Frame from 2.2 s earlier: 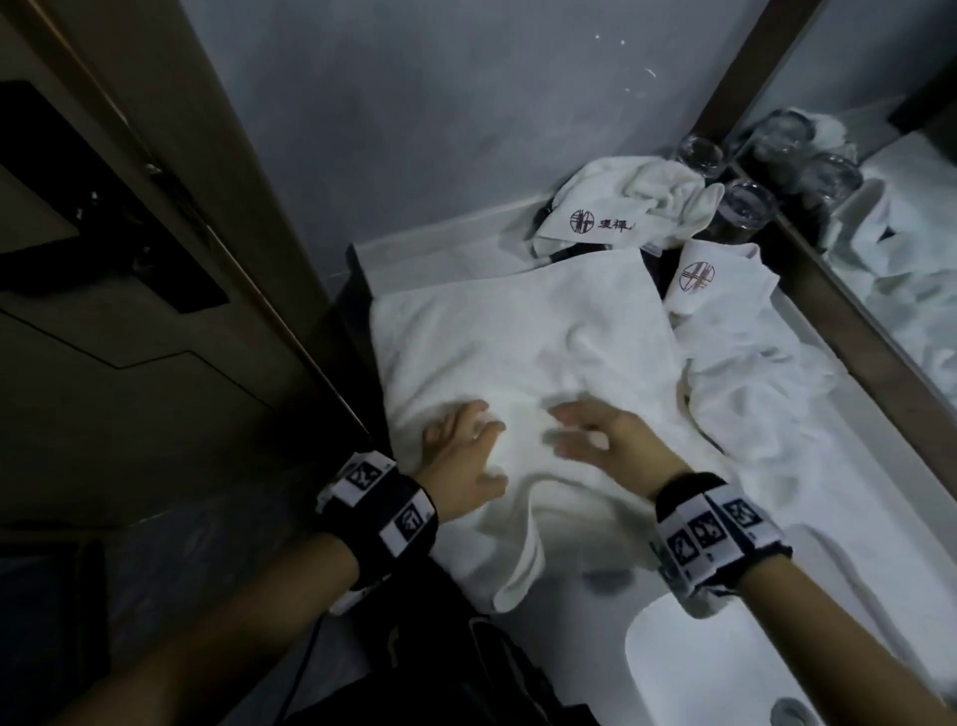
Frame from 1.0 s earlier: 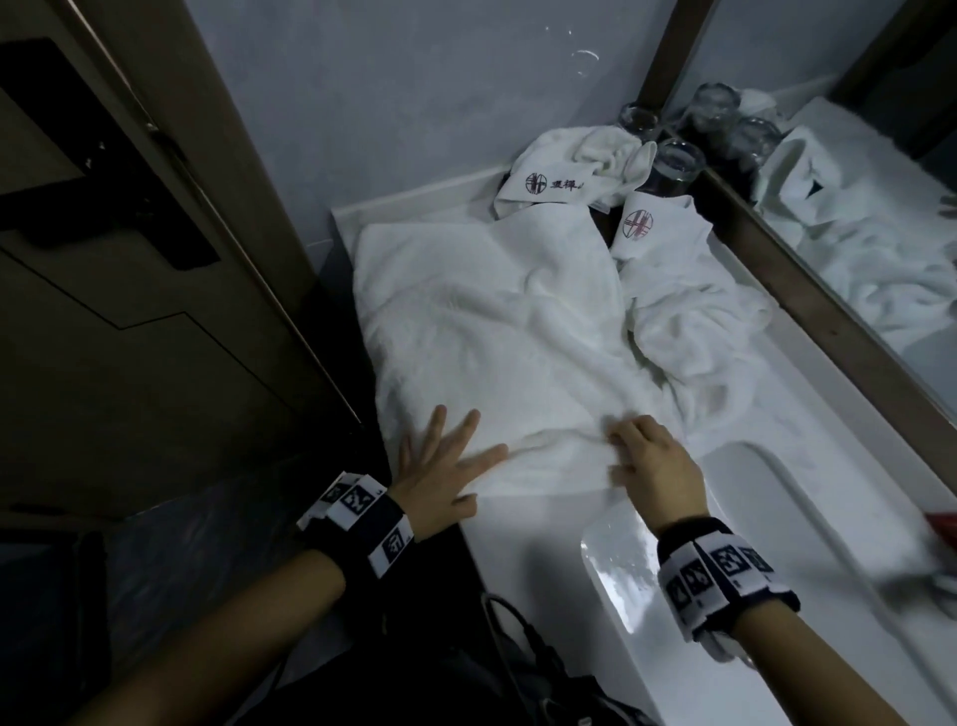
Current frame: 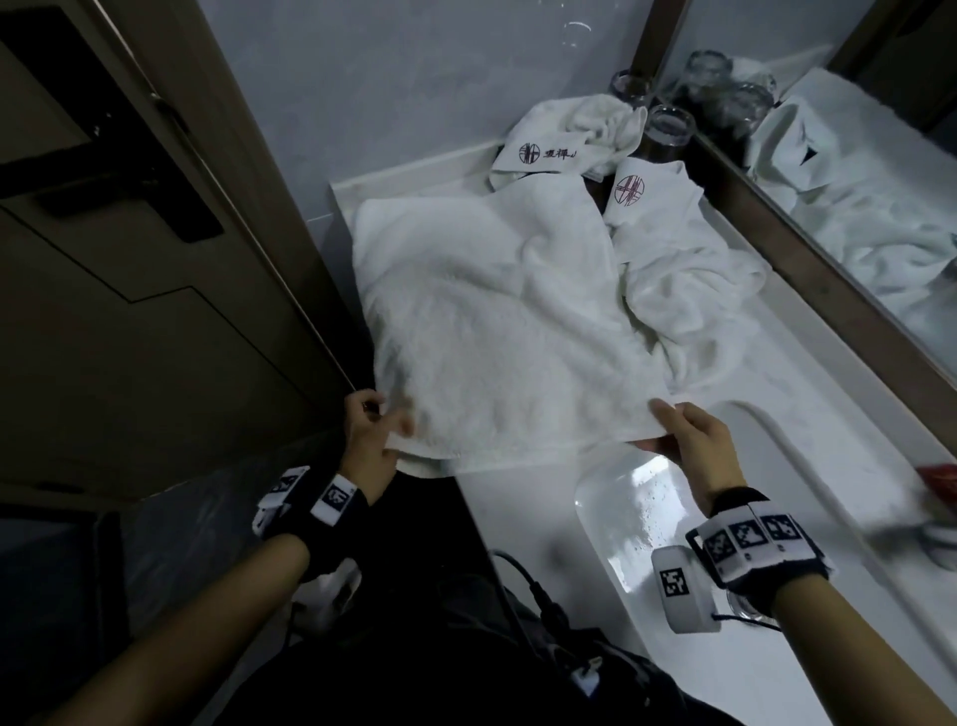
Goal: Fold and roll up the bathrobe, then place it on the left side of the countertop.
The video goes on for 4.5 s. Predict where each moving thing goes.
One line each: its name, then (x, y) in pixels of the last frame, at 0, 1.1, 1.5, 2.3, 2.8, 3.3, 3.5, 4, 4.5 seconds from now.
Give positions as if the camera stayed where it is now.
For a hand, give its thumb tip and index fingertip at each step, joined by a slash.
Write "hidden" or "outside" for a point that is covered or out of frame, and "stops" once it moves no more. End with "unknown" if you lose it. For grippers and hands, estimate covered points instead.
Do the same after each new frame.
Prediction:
large white towel with red logo and lettering: (501, 329) (458, 357) (448, 357) (451, 347) (459, 358) (465, 359) (465, 357) (456, 349) (460, 374)
left hand: (393, 436)/(397, 408) (298, 456)/(303, 449) (260, 473)/(264, 475) (257, 435)/(279, 421) (271, 418)/(294, 411) (269, 426)/(291, 427) (264, 427)/(287, 432) (287, 407)/(295, 394) (285, 339)/(298, 356)
right hand: (653, 405)/(667, 433) (513, 441)/(523, 371) (495, 454)/(553, 366) (478, 489)/(479, 416) (558, 481)/(521, 449) (537, 531)/(518, 476) (590, 535)/(528, 485) (596, 434)/(593, 440) (636, 387)/(627, 365)

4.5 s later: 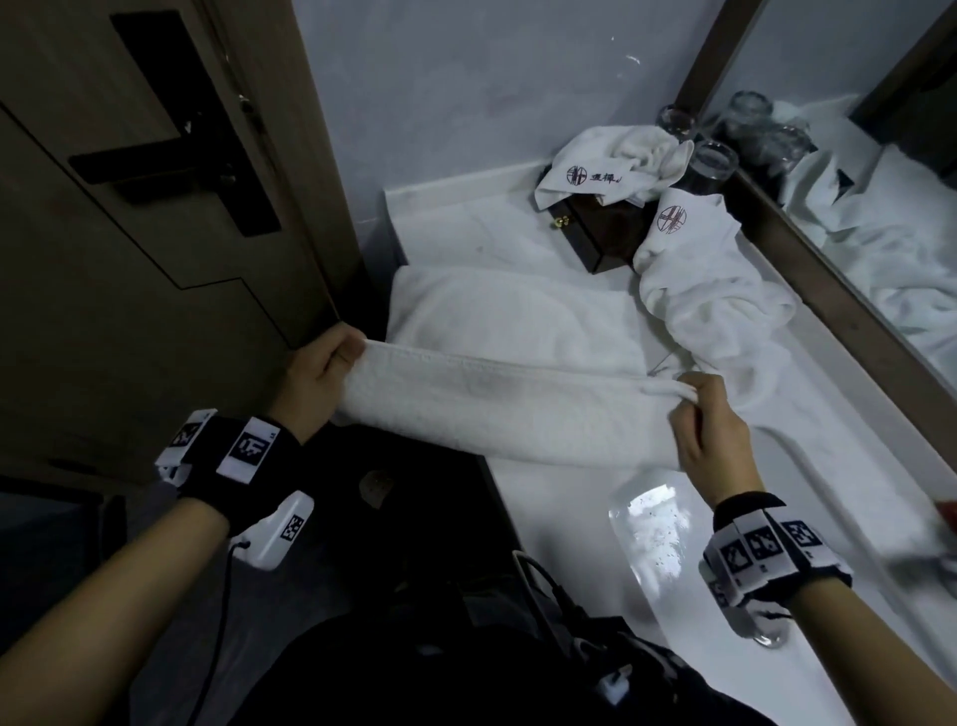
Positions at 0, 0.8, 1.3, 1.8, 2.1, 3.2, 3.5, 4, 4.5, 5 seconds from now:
large white towel with red logo and lettering: (516, 382) (509, 339) (514, 323) (496, 305) (521, 336) (459, 274) (504, 279) (531, 328) (531, 332) (542, 329)
left hand: (352, 337)/(363, 354) (387, 258)/(393, 260) (462, 262)/(465, 260) (472, 352)/(464, 329) (431, 328)/(436, 323) (415, 360)/(432, 335) (462, 368)/(511, 341) (499, 449)/(525, 397) (426, 251)/(436, 238) (432, 230)/(429, 228)
right hand: (681, 406)/(675, 385) (649, 298)/(659, 293) (522, 309)/(546, 249) (526, 211)/(529, 222) (559, 265)/(580, 269) (463, 185)/(473, 186) (590, 252)/(622, 293) (625, 340)/(649, 375) (580, 278)/(576, 249) (542, 361)/(524, 322)

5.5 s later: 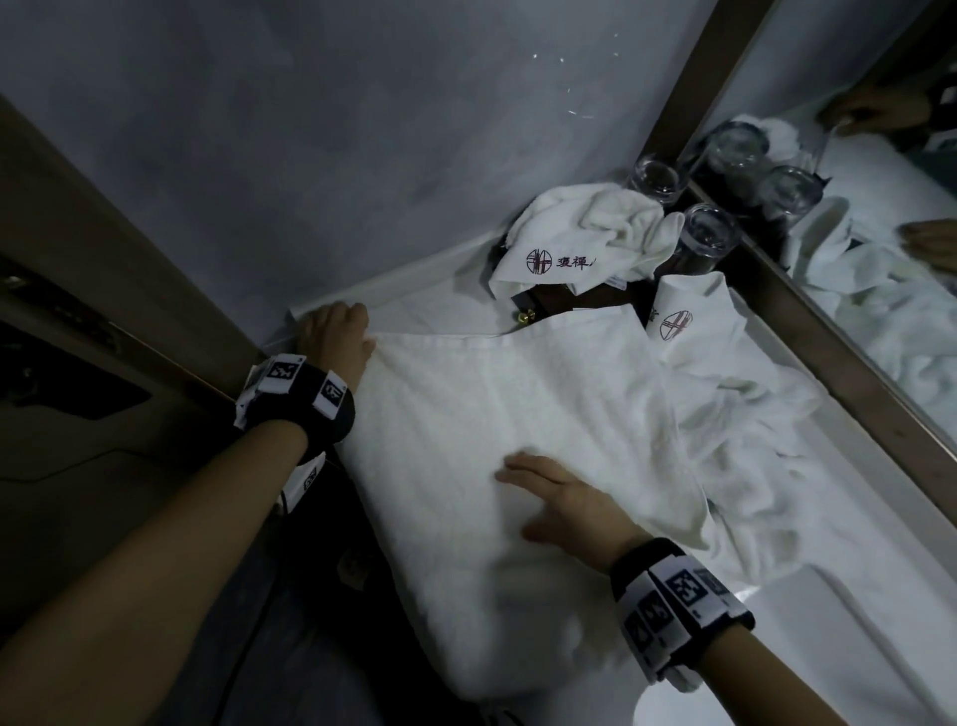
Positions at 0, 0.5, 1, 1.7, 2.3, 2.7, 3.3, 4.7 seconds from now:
large white towel with red logo and lettering: (516, 479) (519, 485) (528, 508) (523, 552) (473, 651) (471, 548) (488, 534) (538, 423)
left hand: (367, 341)/(359, 330) (524, 614)/(544, 542) (581, 689)/(585, 585) (332, 653)/(338, 617) (195, 586)/(207, 579) (268, 447)/(275, 448) (325, 450)/(325, 421) (403, 368)/(419, 336)
right hand: (524, 528)/(493, 468) (579, 572)/(578, 500) (714, 638)/(684, 608) (685, 702)/(710, 704) (663, 669)/(668, 666) (640, 498)/(661, 483) (619, 481)/(617, 435) (711, 467)/(685, 425)

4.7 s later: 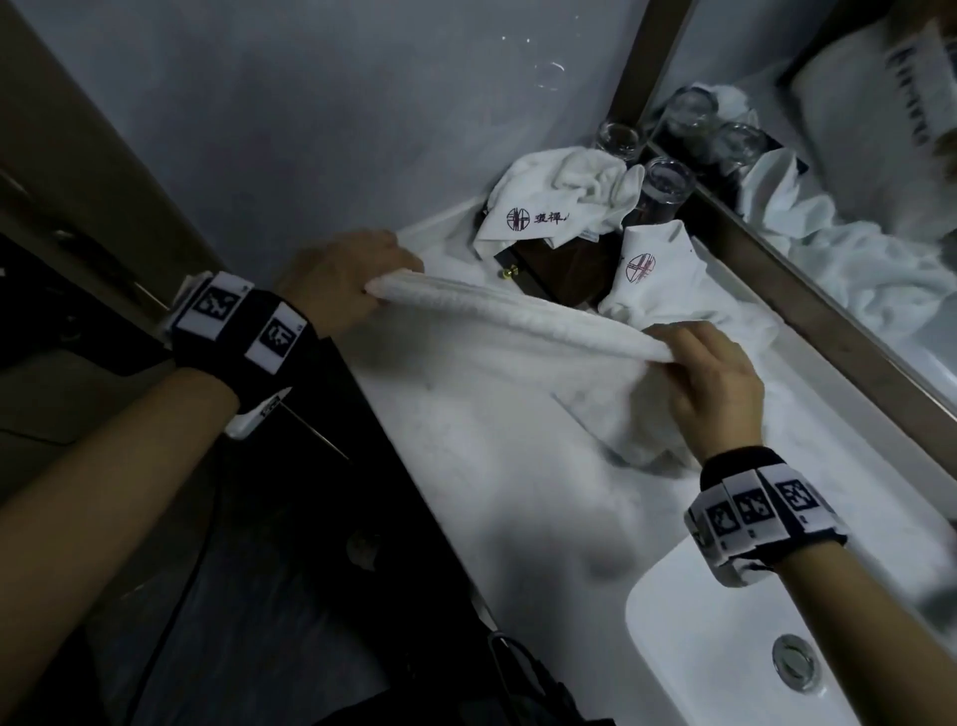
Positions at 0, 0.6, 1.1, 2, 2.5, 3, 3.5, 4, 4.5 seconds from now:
large white towel with red logo and lettering: (523, 341) (482, 398) (476, 422) (506, 413) (506, 410) (513, 412) (521, 417) (518, 418) (511, 418)
left hand: (403, 296)/(414, 276) (370, 396)/(400, 346) (493, 470)/(482, 391) (504, 397)/(540, 351) (540, 525)/(569, 489) (563, 556)/(570, 517) (547, 533)/(553, 531) (560, 564)/(556, 535) (510, 444)/(544, 443)
right hand: (674, 369)/(650, 334) (534, 546)/(513, 510) (568, 458)/(606, 406) (619, 476)/(624, 435) (571, 565)/(577, 523) (604, 550)/(613, 545) (601, 583)/(597, 571) (580, 581)/(595, 563) (614, 591)/(602, 580)

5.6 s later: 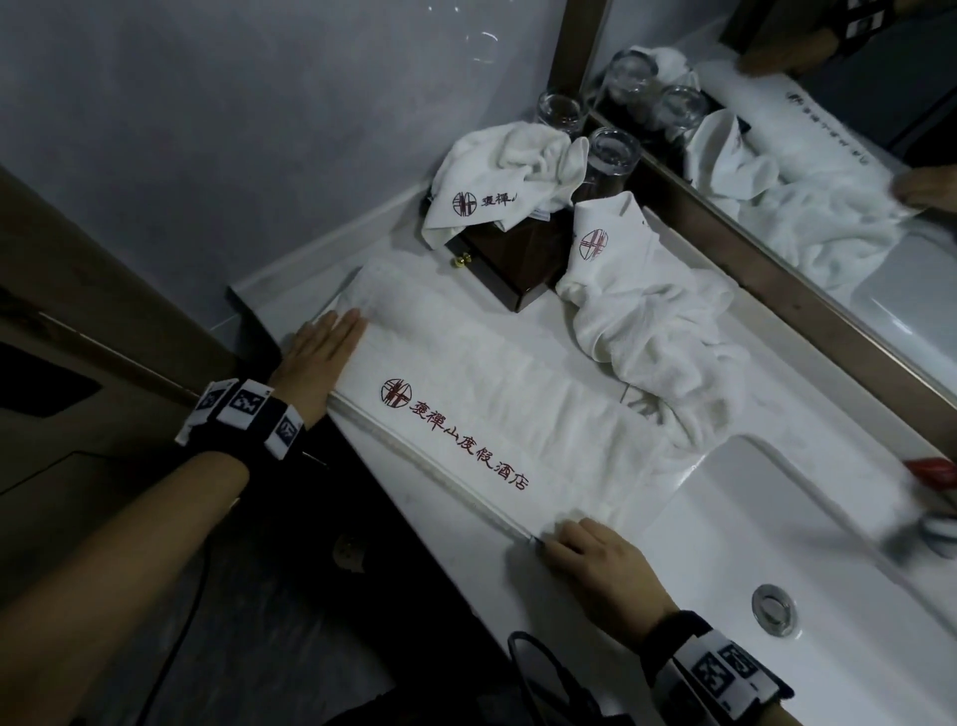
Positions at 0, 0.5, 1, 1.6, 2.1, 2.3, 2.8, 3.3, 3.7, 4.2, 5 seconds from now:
large white towel with red logo and lettering: (486, 407) (475, 411) (479, 412) (462, 408) (464, 408) (460, 402) (441, 397) (460, 385) (458, 385) (467, 394) (459, 374)
left hand: (319, 369)/(353, 314) (526, 391)/(531, 347) (424, 321)/(406, 283) (407, 333)/(429, 283) (407, 324)/(382, 280) (377, 322)/(346, 291) (371, 264)/(387, 264) (375, 355)/(420, 295) (377, 347)/(393, 287) (315, 346)/(286, 322) (434, 371)/(450, 342)
right hand: (562, 596)/(547, 571) (571, 431)/(580, 380) (573, 437)/(586, 406) (533, 422)/(528, 363) (462, 404)/(459, 357) (444, 378)/(445, 350) (446, 318)/(439, 304) (505, 251)/(497, 261) (520, 257)/(525, 291) (351, 364)/(378, 331) (516, 274)/(530, 289)

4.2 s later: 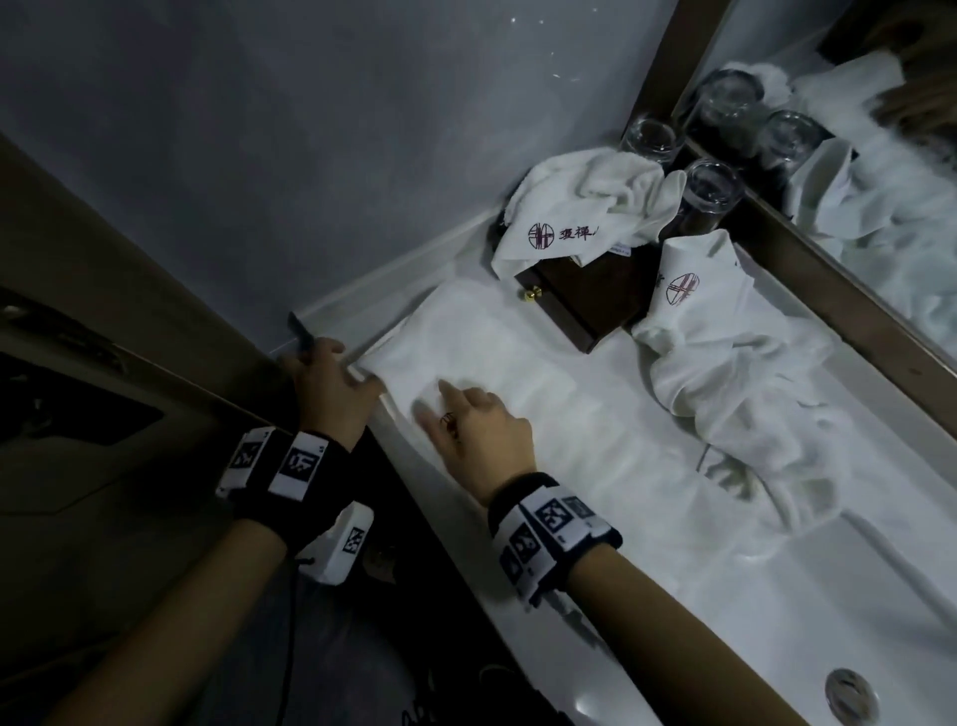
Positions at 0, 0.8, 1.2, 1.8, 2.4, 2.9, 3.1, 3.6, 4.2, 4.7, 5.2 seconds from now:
large white towel with red logo and lettering: (535, 446) (530, 427) (534, 428) (544, 446) (580, 439) (581, 440) (578, 436) (578, 440) (577, 443) (577, 437) (572, 432)
left hand: (377, 381)/(349, 355) (497, 414)/(516, 383) (522, 475)/(571, 448) (568, 498)/(562, 497) (531, 521)/(538, 514) (501, 499)/(508, 498) (431, 434)/(407, 423) (402, 418)/(400, 432) (687, 363)/(725, 301) (545, 275)/(532, 259) (507, 266)/(499, 253)
right hand: (418, 411)/(444, 371) (605, 327)/(625, 349) (581, 328)/(598, 333) (561, 531)/(569, 460) (757, 308)/(740, 295) (771, 306)/(749, 303) (760, 309)/(753, 309) (765, 313)/(753, 310) (712, 340)/(690, 319) (776, 371)/(727, 319) (774, 381)/(801, 375)

